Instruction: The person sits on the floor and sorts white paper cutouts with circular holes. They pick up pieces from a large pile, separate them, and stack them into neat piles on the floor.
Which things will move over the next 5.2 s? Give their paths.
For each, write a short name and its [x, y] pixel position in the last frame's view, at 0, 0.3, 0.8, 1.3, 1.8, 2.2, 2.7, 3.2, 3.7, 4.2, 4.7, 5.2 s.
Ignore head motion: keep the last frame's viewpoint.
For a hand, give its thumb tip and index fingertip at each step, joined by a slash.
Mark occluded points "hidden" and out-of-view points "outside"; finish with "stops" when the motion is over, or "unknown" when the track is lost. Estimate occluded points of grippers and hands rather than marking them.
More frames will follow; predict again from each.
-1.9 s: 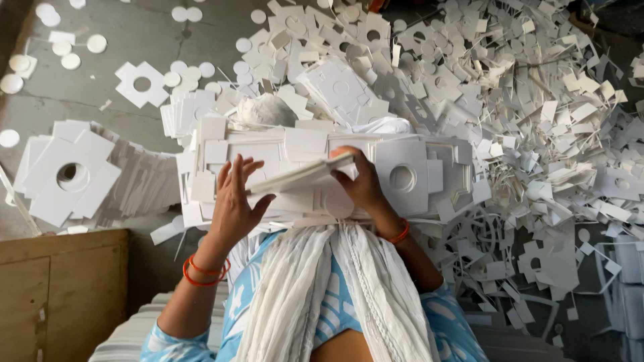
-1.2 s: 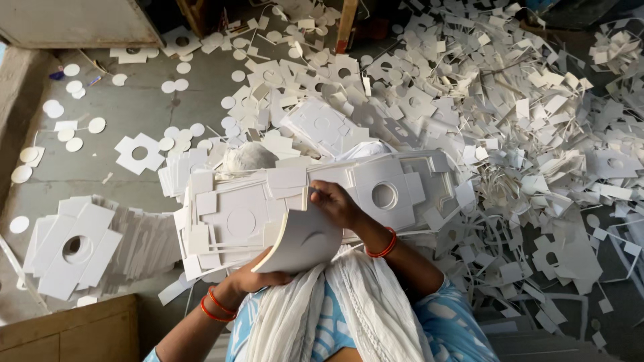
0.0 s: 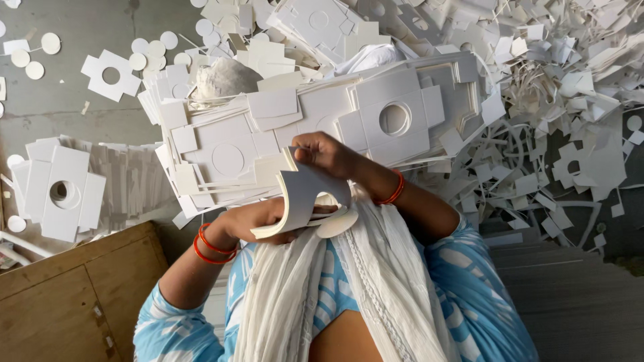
bundle of white cutouts with round hole: [310, 199] [294, 163] [300, 163] [261, 152] [408, 114] [386, 121] [372, 106] [293, 126] [293, 112] [300, 112] [270, 105] [20, 168]
clump of white paper discs: [337, 222] [300, 173] [307, 180] outside hidden hidden hidden hidden hidden hidden hidden hidden
left hand: [288, 242]/[315, 218] [281, 207]/[291, 187] [271, 186]/[280, 177] [244, 184]/[255, 163] [324, 105]/[320, 79] [330, 142]/[324, 110] [310, 125]/[278, 73] [248, 139]/[225, 114] [241, 118]/[242, 110] [264, 124]/[240, 102] [229, 115]/[215, 92] outside
right hand: [295, 152]/[304, 162] [323, 151]/[335, 113] [312, 187]/[316, 184] [444, 76]/[477, 47] [451, 94]/[448, 84] [418, 111]/[424, 97] [430, 117]/[448, 96] [340, 121]/[356, 82] [338, 103]/[345, 77] [338, 106]/[349, 89] [327, 88]/[335, 55] [367, 71]/[367, 56]

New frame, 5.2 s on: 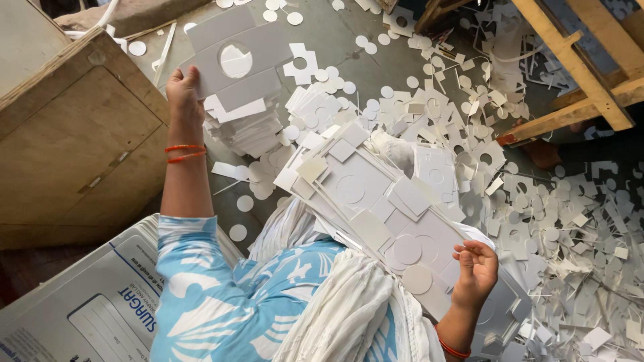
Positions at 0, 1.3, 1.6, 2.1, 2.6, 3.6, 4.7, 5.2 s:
bundle of white cutouts with round hole: [236, 60] [238, 78] [234, 79] [237, 87] stops
white paper offcut frame: hidden hidden hidden [392, 230] [392, 234] [420, 204] [440, 267] [447, 246]
left hand: [193, 56]/[195, 51] [258, 115]/[257, 58] [265, 123]/[247, 57] [314, 162]/[310, 135] [324, 170]/[316, 143] [370, 153]/[377, 138] [399, 217]/[414, 193] [407, 273]/[437, 255]
right hand: [465, 251]/[472, 244] [429, 260]/[441, 249] [437, 269]/[449, 262] [479, 309]/[489, 309] [402, 271]/[412, 265] [361, 278]/[395, 248] [479, 314]/[468, 302] [452, 289]/[444, 276]

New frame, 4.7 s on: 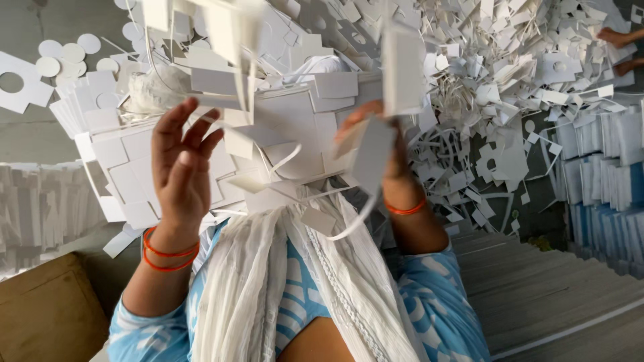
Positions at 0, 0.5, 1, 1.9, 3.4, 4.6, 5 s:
white paper offcut frame: [302, 126] [280, 107] [571, 182] hidden hidden hidden hidden
left hand: [191, 155]/[184, 108] [230, 215]/[232, 167] [188, 165]/[176, 141] [218, 172]/[208, 151] [48, 148]/[78, 140] [113, 154]/[115, 153] [113, 156]/[95, 140]
right hand: [361, 127]/[347, 125] [325, 134]/[314, 127] outside [300, 151]/[310, 115] [425, 86]/[415, 82] [402, 94]/[399, 87] [339, 66]/[351, 28]

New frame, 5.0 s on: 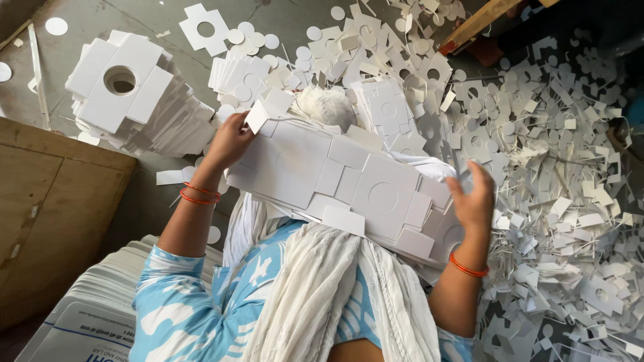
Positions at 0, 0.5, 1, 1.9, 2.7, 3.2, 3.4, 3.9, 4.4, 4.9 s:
left hand: [254, 128]/[251, 110] [262, 123]/[253, 96] [264, 133]/[265, 116] [276, 147]/[255, 104] [270, 146]/[265, 132] [264, 166]/[268, 144] [255, 176]/[265, 157] [259, 181]/[269, 168] [253, 191]/[270, 171] [257, 193]/[271, 174]
right hand: [447, 178]/[471, 162] [317, 155]/[332, 120] [298, 160]/[313, 120] [263, 112]/[275, 92] [262, 124]/[274, 113] [255, 104]/[271, 110] [248, 111]/[261, 120] [265, 167]/[245, 114] [260, 117]/[264, 126] [257, 124]/[270, 129]

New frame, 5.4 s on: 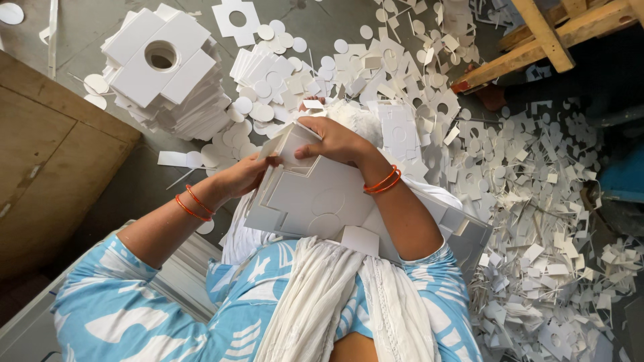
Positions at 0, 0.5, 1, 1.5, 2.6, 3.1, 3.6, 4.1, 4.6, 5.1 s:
bundle of white cutouts with round hole: hidden hidden hidden hidden hidden [321, 192] [334, 151] [402, 132] [350, 181] [344, 194]
left hand: [276, 160]/[286, 163] [280, 187]/[290, 182] [288, 167]/[299, 172] [286, 166]/[294, 169] [288, 158]/[294, 154] [283, 159]/[285, 128] [266, 172]/[272, 131] [283, 165]/[285, 123] [321, 191]/[319, 153] [323, 204]/[330, 191]
right hand: [298, 157]/[294, 140] [289, 127]/[300, 124] [304, 160]/[298, 116] [311, 146]/[312, 122] [313, 231]/[320, 217] [331, 179]/[334, 157] [359, 144]/[367, 129] [422, 150]/[429, 128] [380, 203]/[402, 180] [362, 202]/[372, 197]

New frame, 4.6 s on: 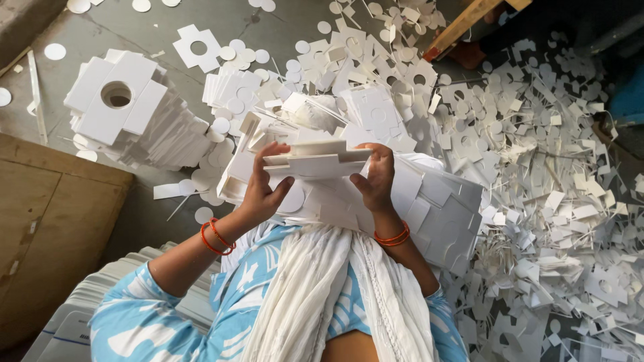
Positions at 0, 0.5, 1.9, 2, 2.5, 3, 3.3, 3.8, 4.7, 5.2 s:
bundle of white cutouts with round hole: [317, 163] [319, 179] [295, 202] [296, 195] [316, 174] [341, 181] [354, 186] [404, 178] [104, 100] [121, 95]
left hand: [293, 180]/[279, 142] [300, 193]/[303, 177] [268, 212]/[288, 191] [266, 202]/[286, 187] [286, 179]/[293, 169] [326, 211]/[339, 179] [304, 213]/[335, 193] [301, 142]/[285, 115] [80, 71]/[71, 40] [123, 82]/[74, 39]
right hand: [352, 177]/[369, 150] [340, 182]/[348, 175] [325, 176]/[310, 172] [326, 166]/[322, 171] [335, 186]/[348, 158] [330, 160]/[369, 146] [346, 168]/[372, 153] [398, 156]/[415, 151] [363, 174]/[373, 154] [372, 186]/[377, 171]

